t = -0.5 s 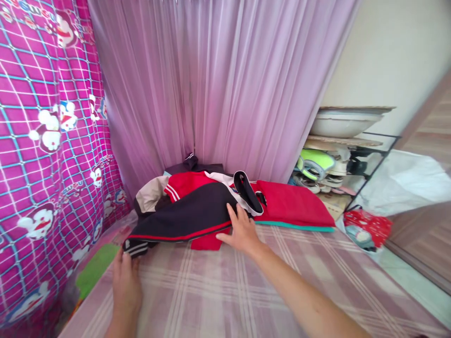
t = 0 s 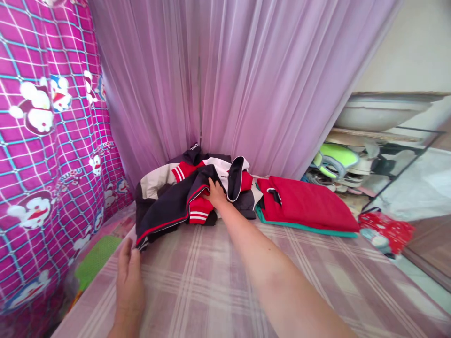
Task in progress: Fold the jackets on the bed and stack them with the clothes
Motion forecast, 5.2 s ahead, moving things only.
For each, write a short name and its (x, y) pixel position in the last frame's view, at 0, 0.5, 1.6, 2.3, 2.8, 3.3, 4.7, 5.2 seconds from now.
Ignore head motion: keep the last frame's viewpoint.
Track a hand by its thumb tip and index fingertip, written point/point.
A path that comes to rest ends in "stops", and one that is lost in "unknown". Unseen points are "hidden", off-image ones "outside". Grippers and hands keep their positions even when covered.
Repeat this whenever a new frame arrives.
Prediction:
red and black jacket with striped cuffs: (190, 199) (189, 205) (186, 220) stops
red and black jacket with white collar: (307, 204) (307, 204) (287, 291) (285, 220) (390, 237) hidden (211, 170) (211, 170)
red and black jacket with white collar: hidden hidden (319, 205) (319, 205) (319, 205) (319, 205) (382, 219) (368, 293)
right hand: (200, 195)/(208, 179) (204, 202)/(218, 184) (304, 246)/(297, 248) (342, 176)/(333, 184) outside unknown

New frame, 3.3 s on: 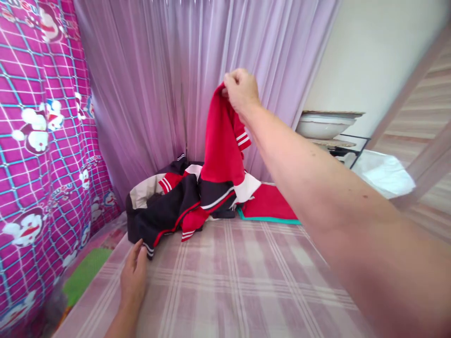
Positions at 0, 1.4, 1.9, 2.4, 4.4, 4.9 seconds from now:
red and black jacket with white collar: (271, 202) (314, 205) (302, 255) hidden (167, 179) (167, 179)
teal jacket: (271, 221) (271, 221) (271, 221) (271, 221) hidden (282, 209)
left hand: (143, 247)/(142, 241) (148, 245)/(144, 240) (150, 246)/(145, 240) stops

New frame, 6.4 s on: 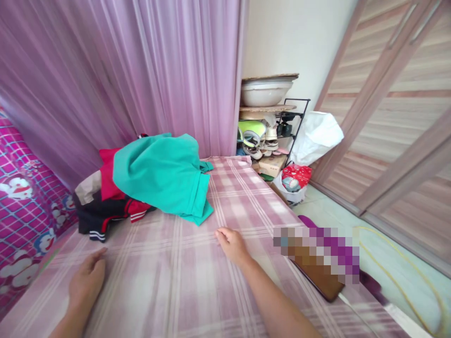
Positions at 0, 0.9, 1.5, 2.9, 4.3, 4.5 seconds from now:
smartphone in brown case: (314, 267) (314, 267) (297, 246) (319, 248) hidden hidden
left hand: (100, 256)/(105, 249) (112, 256)/(113, 251) (117, 259)/(120, 250) (119, 273)/(121, 260) stops
right hand: (216, 231)/(212, 236) (216, 236)/(211, 238) (299, 263)/(297, 248) (311, 230)/(307, 233) unknown

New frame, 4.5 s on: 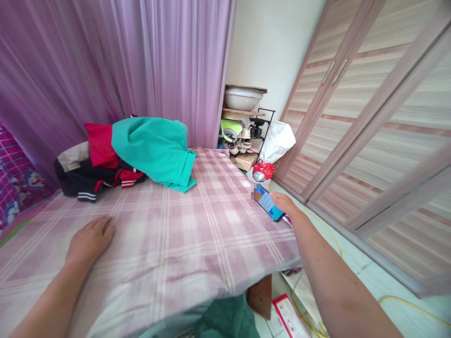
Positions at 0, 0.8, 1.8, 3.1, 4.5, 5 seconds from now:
teal jacket: (155, 149) (155, 149) (155, 149) (181, 183) (190, 203) (194, 213)
smartphone in brown case: hidden (254, 204) (262, 213) stops

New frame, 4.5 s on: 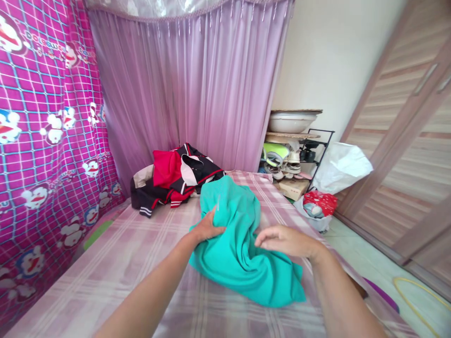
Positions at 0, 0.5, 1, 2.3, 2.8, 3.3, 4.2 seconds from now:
teal jacket: (240, 242) (236, 247) (237, 224) (235, 240) hidden hidden (203, 228)
right hand: (261, 242)/(252, 246) (229, 211)/(227, 208) (231, 215)/(228, 212) (228, 210)/(226, 207) unknown

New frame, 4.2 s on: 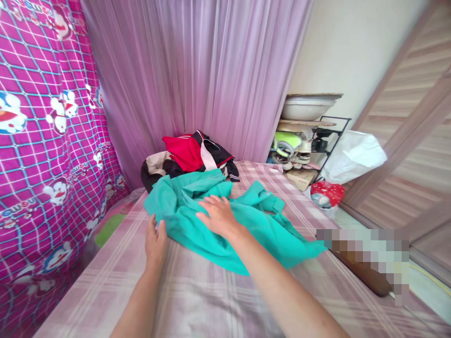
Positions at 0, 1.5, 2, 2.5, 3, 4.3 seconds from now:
teal jacket: (225, 223) (228, 223) (238, 228) (241, 234) (237, 238) (234, 241)
left hand: (161, 221)/(155, 214) (178, 233)/(178, 225) (177, 232)/(176, 222) (191, 184)/(188, 178) (235, 193)/(229, 180) (212, 210)/(207, 203)
right hand: (198, 214)/(199, 204) (276, 230)/(284, 223) (304, 235)/(302, 227) (286, 210)/(280, 207) (284, 213)/(276, 212) (277, 213)/(274, 212)

